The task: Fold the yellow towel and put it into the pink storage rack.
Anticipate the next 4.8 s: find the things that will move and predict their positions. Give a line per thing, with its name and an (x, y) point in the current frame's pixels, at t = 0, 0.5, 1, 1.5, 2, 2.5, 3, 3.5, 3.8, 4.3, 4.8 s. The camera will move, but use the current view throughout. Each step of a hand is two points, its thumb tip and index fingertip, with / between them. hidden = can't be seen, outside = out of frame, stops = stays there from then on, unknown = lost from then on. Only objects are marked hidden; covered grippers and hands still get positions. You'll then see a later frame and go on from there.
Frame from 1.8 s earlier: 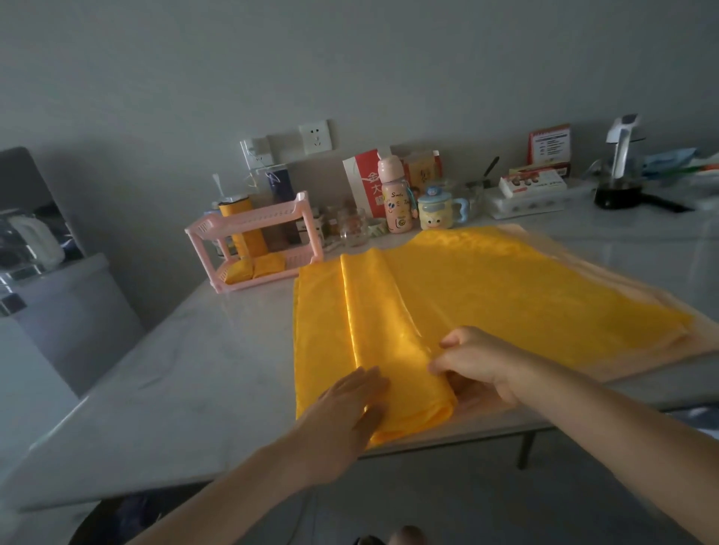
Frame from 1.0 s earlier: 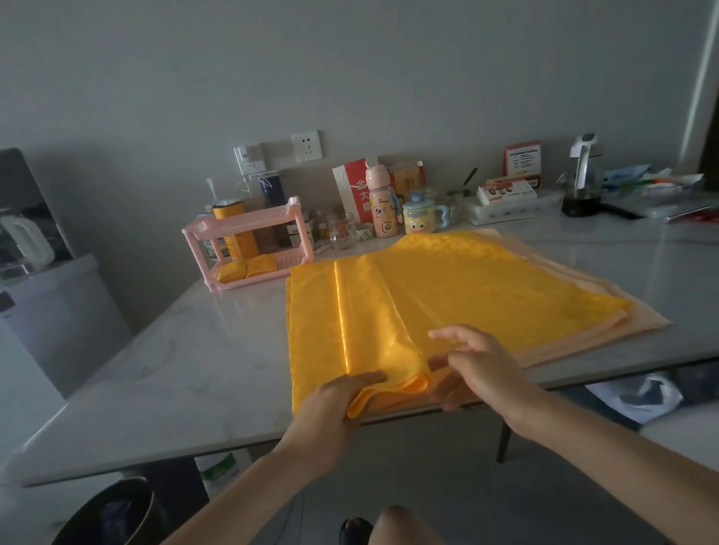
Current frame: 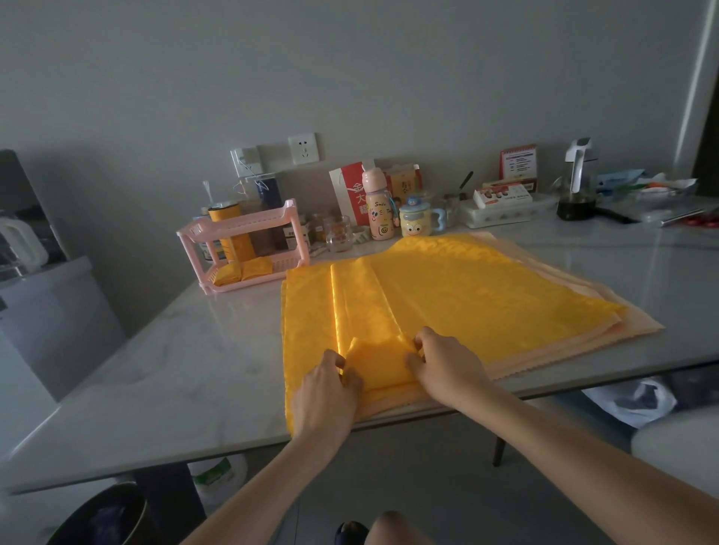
left hand: (351, 363)/(346, 359) (352, 369)/(364, 352) (352, 366)/(353, 345) (349, 373)/(357, 366) (341, 373)/(335, 395) (346, 382)/(343, 349) (345, 371)/(349, 342) (346, 377)/(348, 347) (340, 365)/(354, 360) (341, 352)/(337, 360) (354, 411)/(356, 375)
right hand: (403, 346)/(412, 341) (418, 409)/(397, 368) (366, 385)/(373, 348) (399, 359)/(380, 360) (395, 340)/(404, 352) (409, 374)/(400, 351) (363, 400)/(366, 344) (388, 368)/(369, 353) (391, 360)/(372, 361) (391, 339)/(401, 344) (375, 373)/(369, 367)

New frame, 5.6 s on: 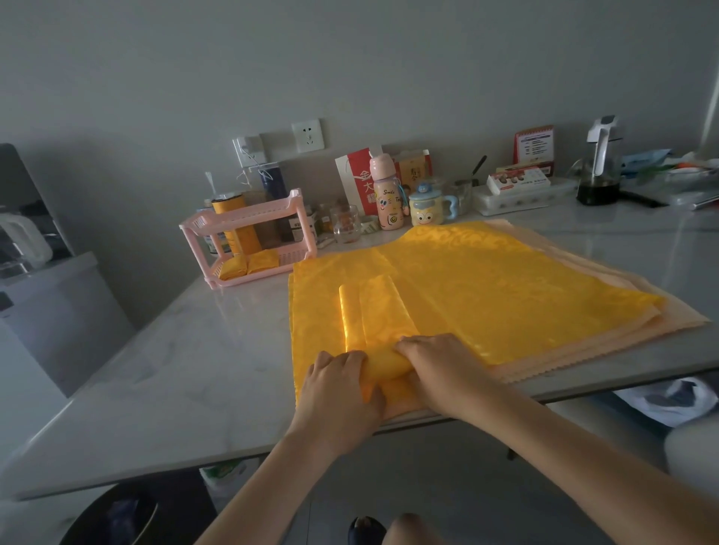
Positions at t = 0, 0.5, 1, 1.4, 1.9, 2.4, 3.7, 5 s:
yellow towel: (376, 333) (385, 350) (387, 350) (382, 346) (376, 350) (382, 338) (378, 338) (385, 345)
left hand: (380, 372)/(368, 346) (369, 390)/(378, 375) (366, 349)/(352, 381) (365, 363)/(356, 333) (386, 320)/(374, 329) (361, 333)/(345, 306) (333, 362)/(374, 348) (358, 322)/(325, 330)
right hand: (414, 361)/(393, 349) (418, 380)/(405, 377) (410, 340)/(424, 323) (414, 371)/(411, 332) (398, 398)/(383, 372) (387, 374)/(370, 351) (402, 357)/(382, 352) (411, 329)/(417, 338)

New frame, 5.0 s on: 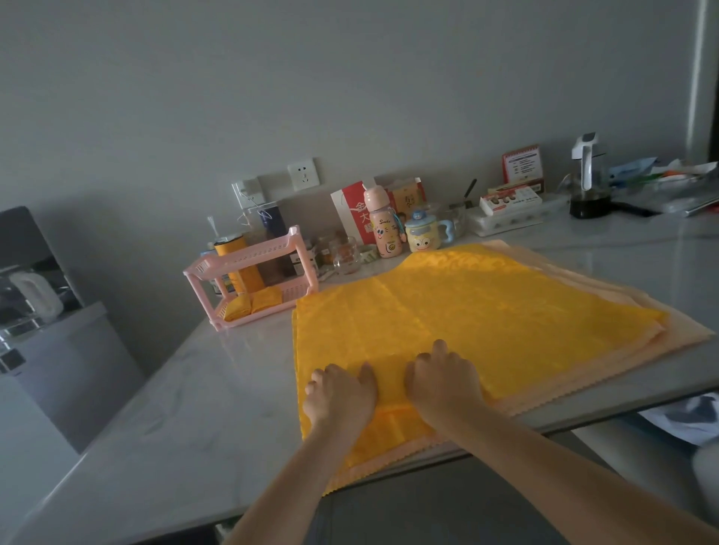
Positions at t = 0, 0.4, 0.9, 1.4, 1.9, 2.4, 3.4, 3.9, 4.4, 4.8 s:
yellow towel: (390, 380) (377, 363) (299, 380) (276, 291) (291, 283) stops
yellow towel: (461, 320) (461, 320) (461, 320) (461, 320) (461, 320) (461, 320) (461, 320) (461, 320) (461, 320) (403, 339)
left hand: (361, 359)/(330, 369) (351, 326)/(335, 324) (277, 338)/(278, 335) (268, 328)/(272, 323) (275, 341)/(278, 342) (270, 338)/(276, 338) (265, 325)/(270, 330) (368, 407)/(380, 389) (363, 463)/(377, 411) (318, 517)/(340, 445)
right hand: (414, 363)/(421, 371) (397, 318)/(413, 310) (311, 360)/(302, 349) (285, 287)/(281, 274) (290, 285)/(296, 281) (253, 296)/(261, 289) (284, 317)/(280, 306) (413, 381)/(400, 361) (399, 440)/(395, 396) (375, 466)/(380, 419)

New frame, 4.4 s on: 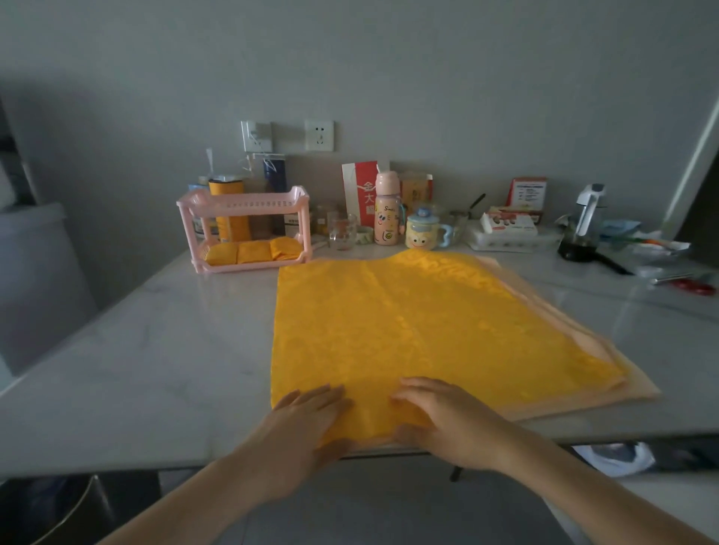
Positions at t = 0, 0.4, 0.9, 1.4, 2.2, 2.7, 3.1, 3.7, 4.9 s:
yellow towel: (416, 328) (401, 328) (361, 335) (349, 331) (343, 332) (343, 328) (344, 326) (363, 340) (364, 337)
left hand: (357, 444)/(361, 394) (285, 479)/(323, 419) (241, 423)/(273, 415) (225, 373)/(218, 383) (319, 392)/(306, 355) (297, 433)/(277, 368) (202, 411)/(225, 411) (205, 368)/(176, 399) (294, 377)/(289, 347)
right hand: (384, 426)/(381, 384) (366, 447)/(365, 402) (516, 399)/(511, 411) (472, 321)/(477, 327) (420, 392)/(398, 349) (483, 362)/(458, 338) (505, 352)/(483, 356) (503, 343)/(525, 357) (333, 393)/(336, 345)

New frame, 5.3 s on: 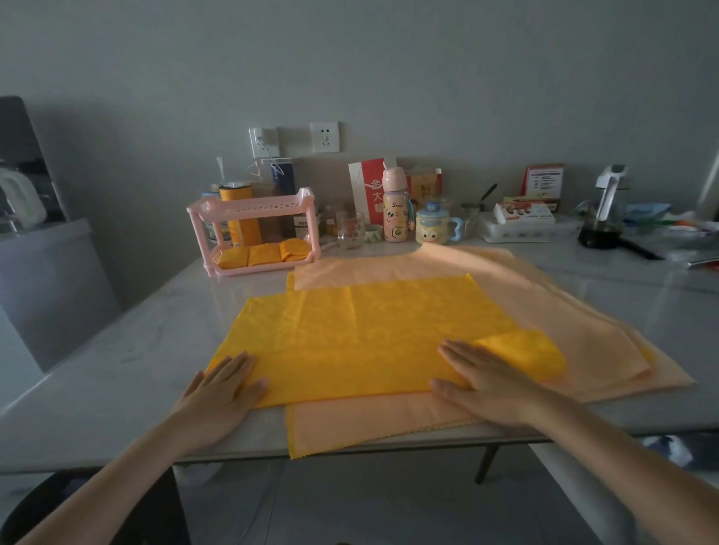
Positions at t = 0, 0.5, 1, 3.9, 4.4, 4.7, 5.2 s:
yellow towel: (376, 340) (367, 335) (368, 360) (365, 352) (371, 354) (368, 354) (374, 352)
left hand: (265, 381)/(254, 350) (232, 385)/(255, 358) (204, 386)/(188, 392) (176, 403)/(196, 388) (205, 356)/(184, 383) (196, 350)/(187, 381) (303, 331)/(302, 322)
right hand: (445, 387)/(434, 338) (497, 360)/(467, 338) (536, 350)/(538, 358) (538, 345)/(531, 352) (507, 325)/(512, 334) (506, 323)/(513, 332) (347, 343)/(344, 322)

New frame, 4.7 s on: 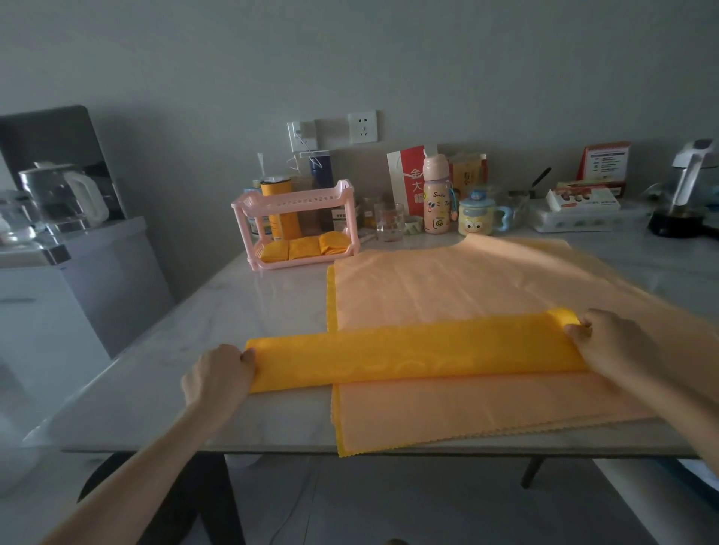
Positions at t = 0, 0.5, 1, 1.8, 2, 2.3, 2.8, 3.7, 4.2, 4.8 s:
yellow towel: (413, 351) (420, 350) (411, 356) (418, 349) (413, 342) (419, 332) (441, 357) (434, 371) (433, 380) (428, 353)
left hand: (243, 343)/(235, 372) (348, 326)/(345, 317) (310, 367)/(299, 337) (300, 377)/(314, 354) (281, 351)/(297, 357) (285, 265)/(298, 263) (432, 347)/(418, 318) (440, 490)/(445, 417) (415, 493)/(436, 428) (421, 383)/(410, 420)
right hand: (566, 321)/(575, 332) (393, 339)/(388, 318) (466, 352)/(463, 321) (508, 362)/(489, 331) (534, 338)/(503, 325) (516, 352)/(501, 336) (456, 380)/(456, 372) (501, 398)/(484, 375) (485, 482)/(461, 436) (455, 369)/(465, 352)

